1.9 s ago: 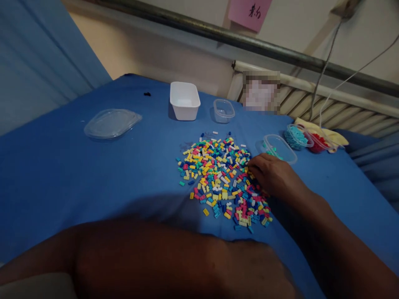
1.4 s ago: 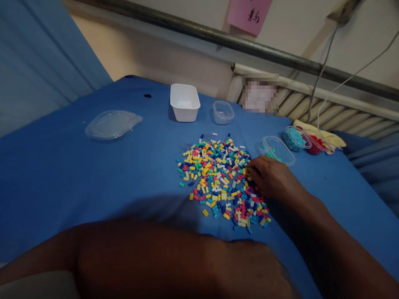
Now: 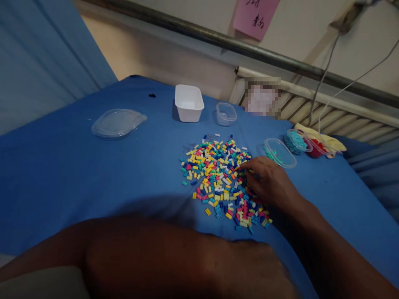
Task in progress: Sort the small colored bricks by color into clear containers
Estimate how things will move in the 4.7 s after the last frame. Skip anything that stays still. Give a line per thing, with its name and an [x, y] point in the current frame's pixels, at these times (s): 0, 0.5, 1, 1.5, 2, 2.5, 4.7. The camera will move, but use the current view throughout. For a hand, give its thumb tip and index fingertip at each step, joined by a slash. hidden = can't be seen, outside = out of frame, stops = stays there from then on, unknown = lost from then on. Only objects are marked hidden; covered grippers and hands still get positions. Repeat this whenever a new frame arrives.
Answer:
small green brick: hidden [242, 173] [252, 173] [286, 152] hidden hidden hidden
right hand: [249, 173]/[240, 169] [246, 176]/[241, 175] [256, 177]/[251, 173] [285, 155]/[285, 152] [250, 169]/[243, 164] [247, 157]/[240, 154] [238, 160]/[234, 158]

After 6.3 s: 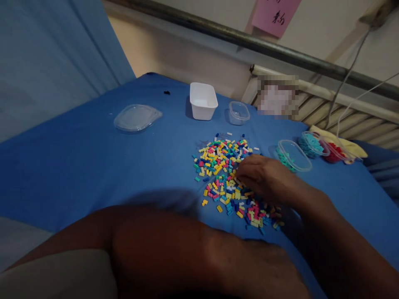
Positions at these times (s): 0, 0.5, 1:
right hand: [241, 178]/[238, 184] [237, 185]/[237, 191] [228, 178]/[227, 182]

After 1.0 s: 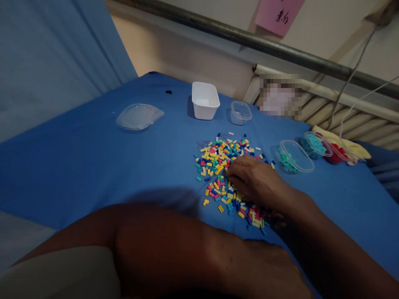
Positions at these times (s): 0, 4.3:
right hand: [230, 177]/[229, 182] [266, 168]/[261, 160]

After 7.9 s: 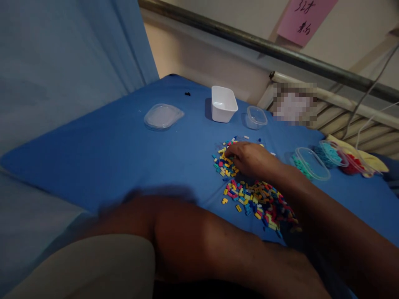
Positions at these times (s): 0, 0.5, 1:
right hand: [237, 160]/[225, 157] [218, 164]/[220, 167] [257, 155]/[256, 156]

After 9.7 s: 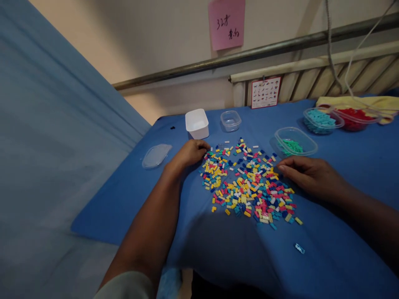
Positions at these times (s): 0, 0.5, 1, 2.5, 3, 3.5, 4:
small green brick: hidden hidden [213, 144] [214, 147] [221, 150] [289, 125] hidden
left hand: [205, 153]/[211, 151] [210, 157]/[218, 158] [213, 147]/[213, 143] [214, 149]/[215, 148] [218, 153]/[222, 152] [284, 129]/[287, 126] [219, 148]/[223, 148]

